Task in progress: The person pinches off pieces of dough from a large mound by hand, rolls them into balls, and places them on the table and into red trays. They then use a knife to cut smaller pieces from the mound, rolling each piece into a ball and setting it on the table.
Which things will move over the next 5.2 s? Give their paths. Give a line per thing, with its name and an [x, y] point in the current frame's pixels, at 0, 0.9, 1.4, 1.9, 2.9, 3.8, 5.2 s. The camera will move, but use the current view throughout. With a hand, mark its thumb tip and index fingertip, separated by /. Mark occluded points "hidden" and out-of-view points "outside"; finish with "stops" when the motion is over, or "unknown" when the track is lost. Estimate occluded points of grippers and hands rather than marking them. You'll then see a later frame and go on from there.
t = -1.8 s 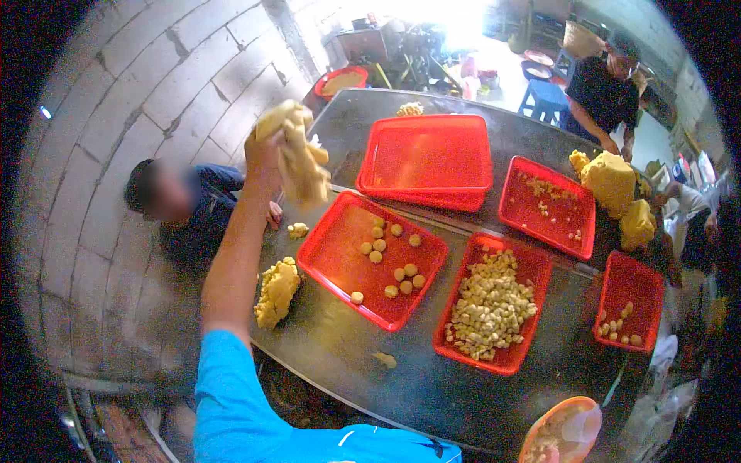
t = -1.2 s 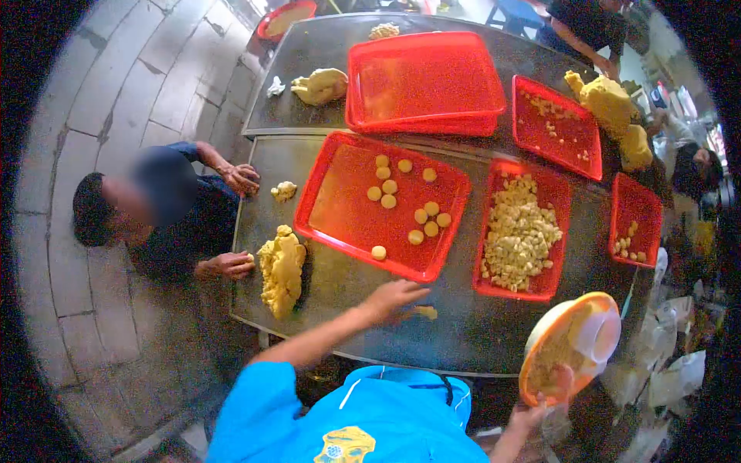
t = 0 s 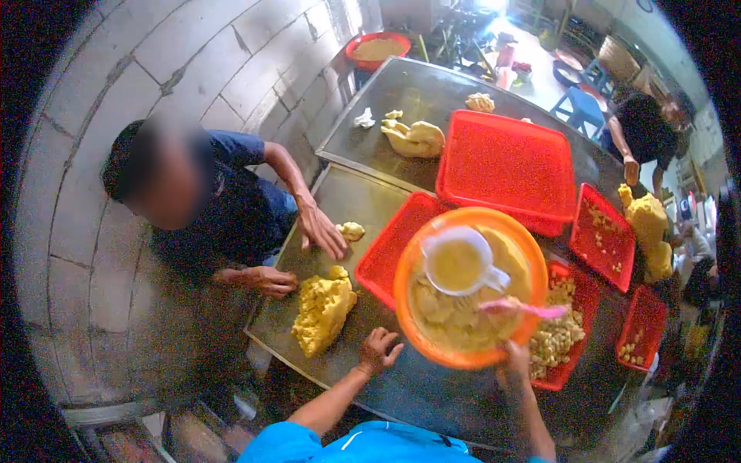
orange mixing bowl with cup and spoon: [470, 288] [367, 150] [387, 132] stops
large yellow dough mound: [656, 260] [656, 260] [656, 260] [656, 260] [656, 260] [656, 263] [657, 293]
left hand: [402, 343]/[396, 335] [404, 347]/[391, 334] [401, 350]/[388, 338] [398, 354]/[386, 337] [546, 418]/[550, 412] [672, 277]/[667, 265] [674, 338]/[676, 313]
right hand: [497, 350]/[499, 340] [370, 182]/[372, 183] [422, 272]/[424, 251] [563, 413]/[573, 404] [590, 437]/[597, 432] [679, 287]/[669, 282] [674, 330]/[671, 317]

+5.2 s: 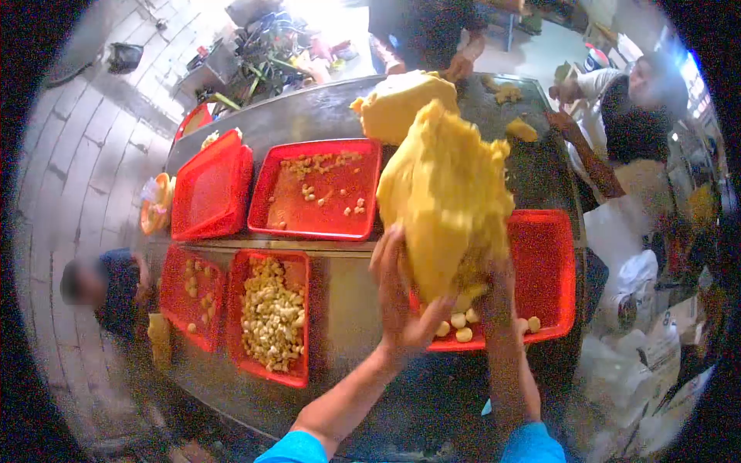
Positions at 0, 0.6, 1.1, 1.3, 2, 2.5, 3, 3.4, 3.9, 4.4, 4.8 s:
large yellow dough mound: [446, 203] [397, 436] [434, 426] [450, 417] [448, 402] [427, 435] [440, 411] [441, 417] [448, 405] [443, 412] [437, 417]
handful of pale small chunks: hidden hidden hidden hidden hidden hidden hidden [258, 312] [261, 325] [246, 355] [306, 401]
left hand: [451, 291]/[398, 233] outside/[357, 457] [374, 461]/[386, 451] [367, 411]/[364, 378] [407, 423]/[407, 402] [302, 382]/[284, 374] [263, 298]/[248, 277] [280, 325]/[260, 296] [273, 345]/[267, 316] [256, 370]/[238, 358] [311, 412]/[296, 406]
right hand: [497, 263]/[484, 234] outside/[433, 423] [452, 442]/[455, 416] [503, 445]/[474, 433] [458, 453]/[483, 429] [402, 457]/outside [432, 440]/[464, 444] [429, 441]/[461, 449] [440, 432]/[476, 430] [441, 438]/[472, 440] [453, 443]/[460, 443]

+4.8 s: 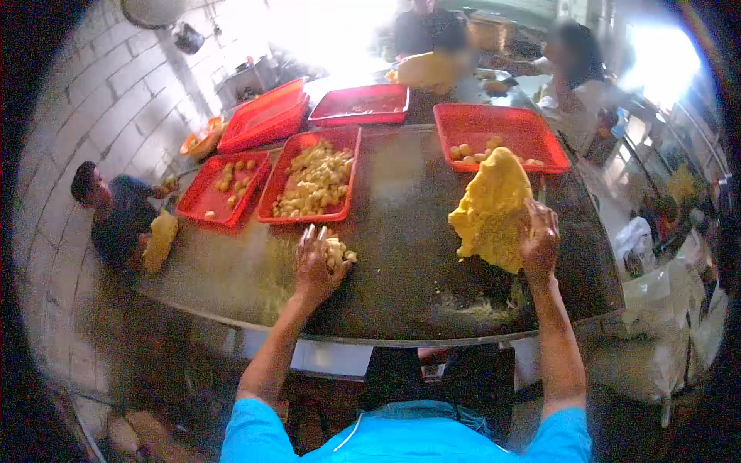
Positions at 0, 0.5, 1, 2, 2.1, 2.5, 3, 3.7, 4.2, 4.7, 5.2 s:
knife with teal handle: [542, 191] [542, 191] [542, 191] [542, 191] [542, 191] [540, 203] [540, 214] [569, 239] [561, 255] [559, 256] [571, 254]
small yellow dough scrap: hidden hidden [501, 286] [490, 292] [487, 291] [494, 281] stops
single pale small chunk: hidden [379, 253] [380, 255] [391, 316] [394, 318] hidden hidden hidden hidden [386, 305] [386, 305]
left hand: [342, 262]/[330, 235] [445, 297]/[422, 257] [385, 263]/[379, 244] [393, 324]/[391, 318] [395, 322]/[393, 317] [382, 311]/[380, 309] [379, 310]/[379, 304] [379, 313]/[380, 304] [406, 318]/[392, 289] [504, 301]/[486, 254] [484, 302]/[470, 261]
right hand: [522, 222]/[528, 200] [515, 242]/[516, 233] [501, 289]/[501, 281] [492, 295]/[494, 288] [490, 293]/[492, 285] [538, 218]/[543, 211] [539, 224]/[547, 215] [569, 252]/[574, 245] [566, 271]/[572, 264] [566, 273]/[574, 263] [577, 273]/[585, 261]

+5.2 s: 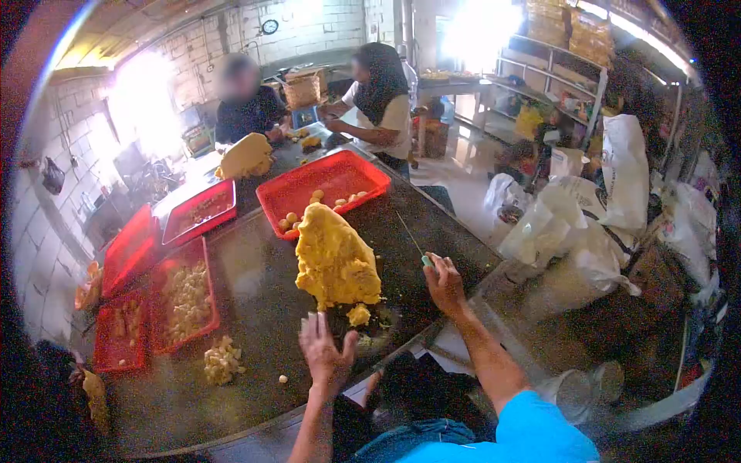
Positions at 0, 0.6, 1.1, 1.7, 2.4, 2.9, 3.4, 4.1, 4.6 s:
knife with teal handle: [421, 252] [413, 263] [415, 255] [408, 286] [365, 366] [381, 348] [395, 340] [392, 328] [366, 361]
left hand: [356, 336]/[325, 311] [393, 348]/[385, 323] [368, 322]/[352, 297] [291, 385]/[287, 375] [385, 394]/[351, 367] unknown
right hand: [427, 266]/[430, 253] [419, 275]/[424, 263] [422, 268]/[426, 257] [419, 298]/[415, 287] [390, 380]/[373, 368] [404, 362]/[390, 348] [420, 353]/[406, 338] [414, 344]/[401, 329] [388, 373]/[372, 360]

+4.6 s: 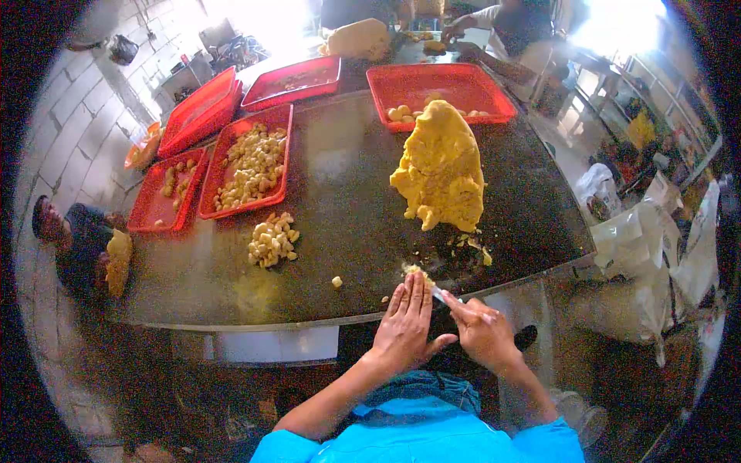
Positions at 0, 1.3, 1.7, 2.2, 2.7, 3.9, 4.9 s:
knife with teal handle: [440, 295] [499, 264] [531, 230] stops
left hand: [454, 333]/[425, 279] [506, 302]/[493, 250] [416, 321]/[375, 282] [415, 265]/[399, 234] [342, 288]/[328, 260] [298, 257]/[294, 249] [330, 305]/[331, 299]
right hand: [456, 317]/[446, 296] [514, 281]/[507, 264] [537, 244]/[534, 236] [480, 255]/[483, 237] [466, 199]/[461, 180] [466, 252]/[465, 238] [452, 253]/[453, 242]

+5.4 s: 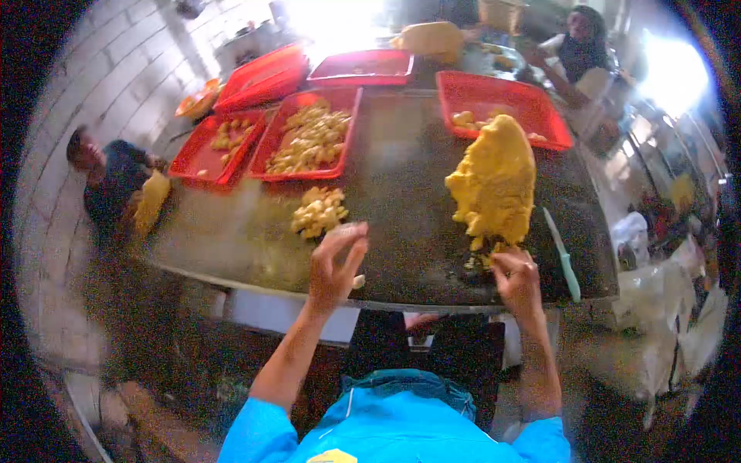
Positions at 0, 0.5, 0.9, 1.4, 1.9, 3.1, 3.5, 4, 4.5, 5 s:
small round dough ball: hidden hidden hidden [362, 279] [362, 279] [362, 279] [362, 280] [411, 258] [419, 261] [427, 256]
small pinch of yellow dough: [493, 259] [488, 258] [488, 257] [507, 258] [463, 264] [514, 261] [499, 264] [479, 268] [464, 268] [421, 255]
left hand: [369, 248]/[368, 239] [424, 253]/[409, 249] [429, 241]/[415, 234] [377, 219]/[383, 231] [382, 220]/[387, 231] [358, 268]/[349, 265] [352, 279]/[348, 276] [402, 254]/[404, 242] [408, 246]/[420, 243] [422, 259]/[424, 253]
right hand: [493, 268]/[493, 259] [489, 264]/[494, 251] [492, 269]/[490, 258] [505, 270]/[504, 261] [468, 269]/[467, 262] [510, 263]/[509, 262] [457, 281]/[451, 272] [475, 276]/[482, 256] [465, 274]/[462, 261] [415, 262]/[416, 242]

